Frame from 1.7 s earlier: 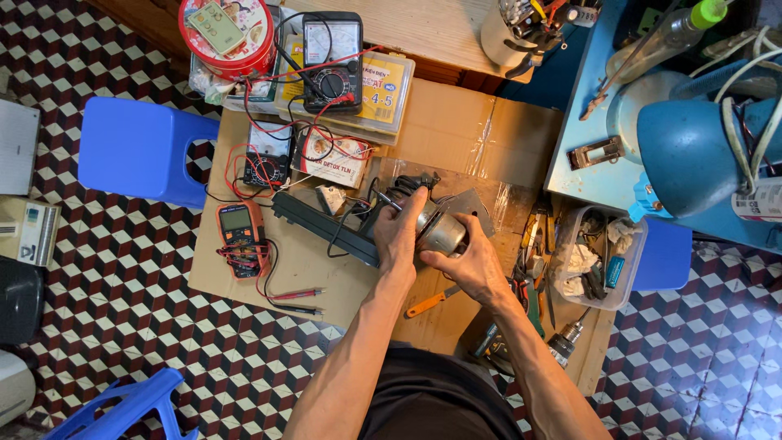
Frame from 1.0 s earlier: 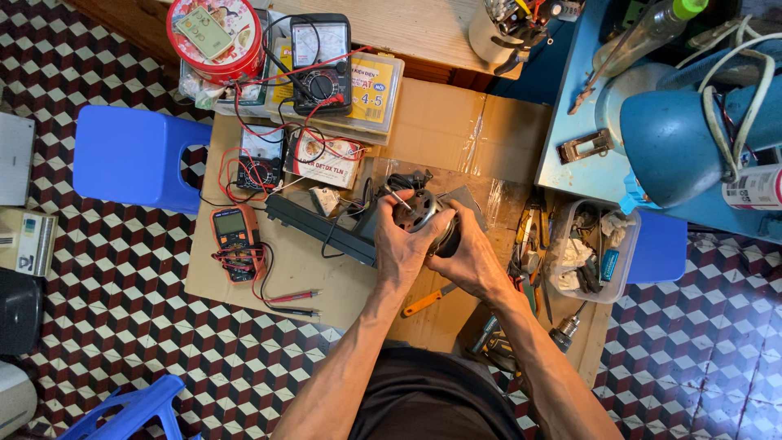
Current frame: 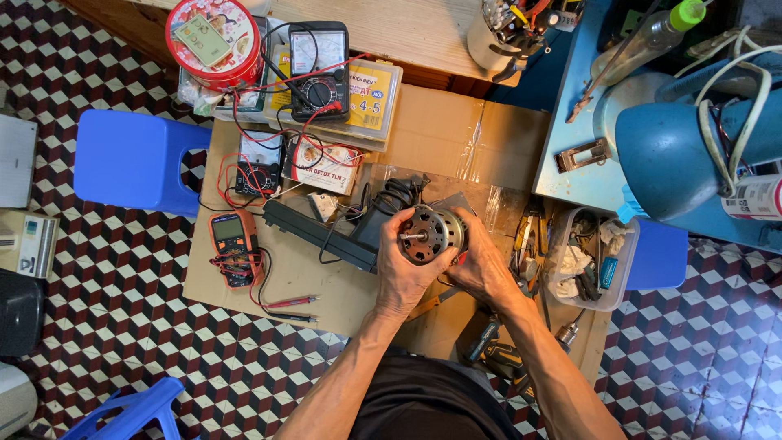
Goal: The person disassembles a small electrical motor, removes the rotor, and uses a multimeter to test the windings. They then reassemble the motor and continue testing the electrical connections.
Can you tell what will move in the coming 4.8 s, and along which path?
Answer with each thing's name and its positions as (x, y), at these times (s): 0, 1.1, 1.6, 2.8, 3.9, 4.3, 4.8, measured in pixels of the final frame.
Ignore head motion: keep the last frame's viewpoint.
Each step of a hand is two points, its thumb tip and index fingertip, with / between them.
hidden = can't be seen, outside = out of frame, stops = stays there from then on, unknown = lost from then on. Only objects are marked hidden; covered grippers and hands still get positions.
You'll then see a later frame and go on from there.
motor body with copper windings and rotor: (451, 232) (444, 244) (437, 283) (430, 290) stops
perforated metal motor end cap: (424, 235) (415, 238) (413, 270) (411, 267) (413, 259) stops
left hand: (454, 253)/(411, 212) (362, 220)/(411, 232) (360, 235)/(407, 262) (427, 277)/(389, 218) (414, 255)/(391, 225) (419, 256)/(396, 228) (426, 266)/(404, 233)
right hand: (442, 259)/(458, 209) (433, 273)/(451, 216) (422, 309)/(454, 260) (404, 308)/(449, 279) (410, 310)/(455, 276) (414, 312)/(455, 274) (413, 316)/(453, 268)

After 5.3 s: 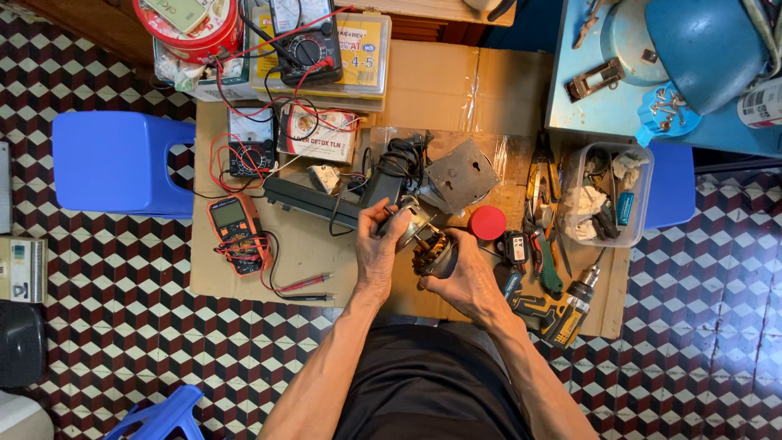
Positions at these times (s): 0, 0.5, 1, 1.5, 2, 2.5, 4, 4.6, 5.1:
motor body with copper windings and rotor: (436, 257) (438, 259) (443, 262) (432, 284) (433, 280) (438, 280) (445, 271) (440, 264) (439, 267)
perforated metal motor end cap: (409, 225) (413, 224) (412, 223) (417, 231) (421, 226) (424, 228) (415, 214) (423, 216) (435, 205)
left hand: (403, 218)/(388, 202) (410, 222)/(395, 203) (424, 228)/(403, 196) (417, 243)/(405, 217) (407, 234)/(394, 213) (411, 226)/(396, 211) (410, 196)/(398, 206) (390, 183)/(390, 197) (397, 192)/(397, 195)
right hand: (424, 284)/(451, 231) (424, 290)/(451, 232) (429, 288)/(452, 233) (455, 282)/(438, 256) (445, 255)/(434, 247) (450, 253)/(437, 243) (449, 245)/(435, 237) (448, 227)/(432, 237) (450, 237)/(432, 234)

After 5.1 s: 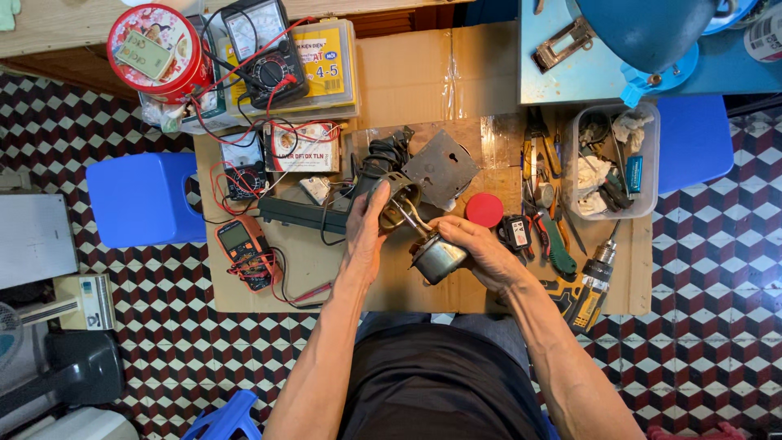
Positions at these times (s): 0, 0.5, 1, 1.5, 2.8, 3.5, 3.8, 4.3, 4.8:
motor body with copper windings and rotor: (437, 258) (438, 255) (434, 256) (443, 256) (456, 267) (453, 264) (453, 267) (461, 275) (448, 270)
left hand: (381, 188)/(387, 190) (397, 233)/(406, 232) (405, 235)/(415, 239) (425, 234)/(429, 235) (410, 217)/(413, 225) (428, 244)/(427, 249) (411, 237)/(391, 198) (397, 223)/(389, 193) (425, 285)/(403, 259)
right hand: (443, 226)/(428, 225) (444, 224)/(431, 224) (438, 228)/(429, 229) (442, 230)/(436, 228) (457, 244)/(445, 238) (456, 243)/(443, 238) (455, 247)/(444, 240) (463, 258)/(448, 247) (451, 233)/(435, 241)

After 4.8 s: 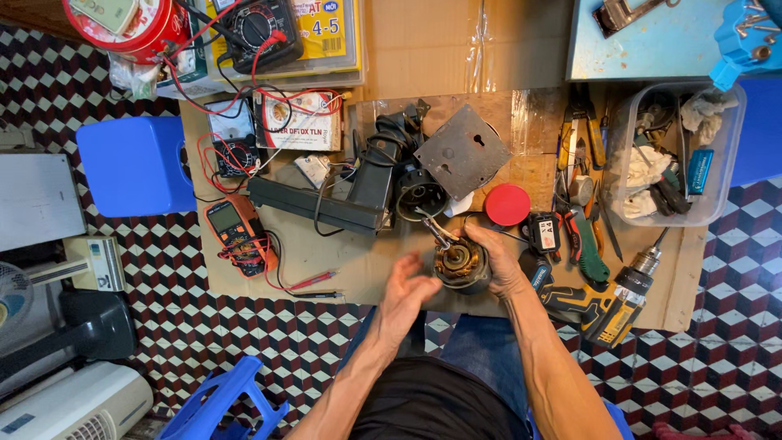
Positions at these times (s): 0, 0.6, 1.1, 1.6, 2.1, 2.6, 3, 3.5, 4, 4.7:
motor body with copper windings and rotor: (462, 264) (449, 262) (448, 258) (454, 252) (457, 250) (453, 251) (449, 255) (428, 242) (417, 245) (441, 261)
left hand: (435, 282)/(412, 248) (473, 285)/(427, 234) (475, 278)/(429, 230) (417, 252)/(430, 235) (435, 228)/(460, 227) (434, 224)/(453, 228) (427, 229)/(454, 232) (403, 215)/(430, 222) (394, 221)/(418, 221) (425, 235)/(439, 236)
right hand: (468, 223)/(450, 231) (469, 225)/(454, 225) (483, 252)/(471, 238) (485, 238)/(465, 234) (482, 222)/(463, 221) (620, 193)/(559, 189) (541, 230)/(557, 203) (499, 222)/(515, 174) (525, 196)/(503, 200) (472, 243)/(455, 247)

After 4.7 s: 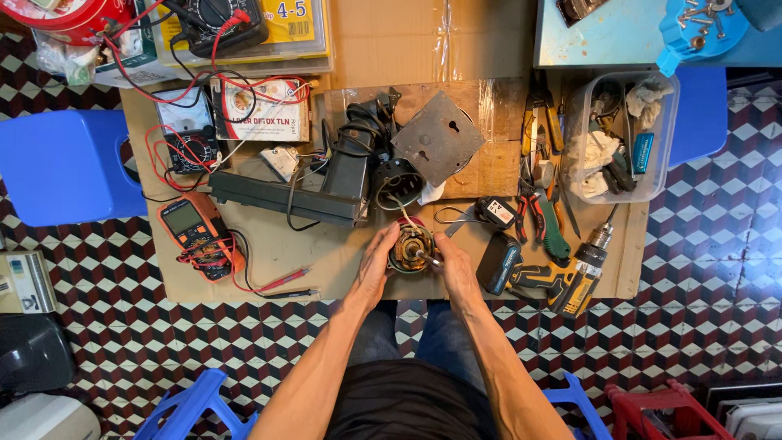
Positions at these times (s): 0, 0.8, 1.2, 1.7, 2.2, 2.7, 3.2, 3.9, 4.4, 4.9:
motor body with copper windings and rotor: (412, 248) (414, 240) (399, 230) stops
crumpled white rag: (591, 158) (591, 158) (590, 158) (590, 155) (596, 150) (583, 165) (575, 146) stops
small strip of white tissue: hidden hidden hidden hidden hidden (537, 209) (541, 183) (628, 133) (631, 144) (607, 137)
left hand: (394, 224)/(407, 225) (393, 215)/(391, 220) (333, 254)/(326, 234) (572, 162)/(566, 150) (565, 174)/(568, 197) (509, 204)/(513, 198) (510, 183)/(523, 165) (603, 169)/(587, 135) (605, 158)/(611, 125) (630, 180)/(615, 146)
right hand: (440, 230)/(423, 235) (491, 225)/(474, 218) (600, 156)/(600, 128) (612, 146)/(606, 147) (622, 161)/(608, 147) (560, 136)/(560, 126) (574, 161)/(573, 166) (646, 166)/(598, 133) (622, 149)/(610, 147) (639, 123)/(598, 125)

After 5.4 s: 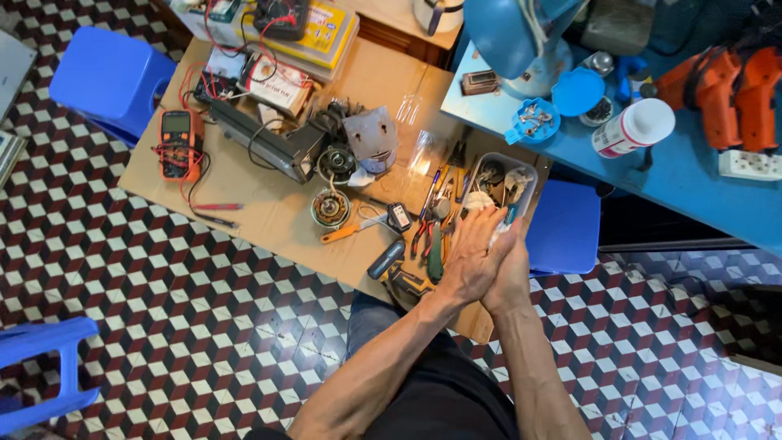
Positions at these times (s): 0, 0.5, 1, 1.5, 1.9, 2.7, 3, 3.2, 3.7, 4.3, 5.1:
motor body with copper windings and rotor: (330, 208) (330, 208) (330, 208) (330, 208) (330, 208) (330, 208) (330, 208) (330, 208) (330, 208) (336, 224) (335, 212)
black flashlight with white label: (398, 216) (398, 216) (398, 216) (398, 216) (398, 216) (396, 224) (407, 229) (410, 232) (360, 252) (358, 246) (357, 234)
left hand: (506, 242)/(500, 219) (492, 230)/(494, 225) (467, 227)/(478, 206) (476, 219)/(496, 222) (479, 238)/(485, 237) (322, 273)/(301, 252) (328, 263)/(309, 231) (333, 260)/(316, 230) (317, 254)/(306, 230) (307, 241)/(310, 235) (311, 247)/(320, 238)
right hand: (519, 225)/(484, 215) (499, 209)/(464, 224) (486, 214)/(475, 204) (488, 244)/(488, 223) (490, 239)/(485, 229) (394, 242)/(416, 218) (403, 238)/(425, 222) (410, 244)/(433, 230) (352, 274)/(381, 254) (341, 262)/(375, 245) (345, 258)/(378, 242)

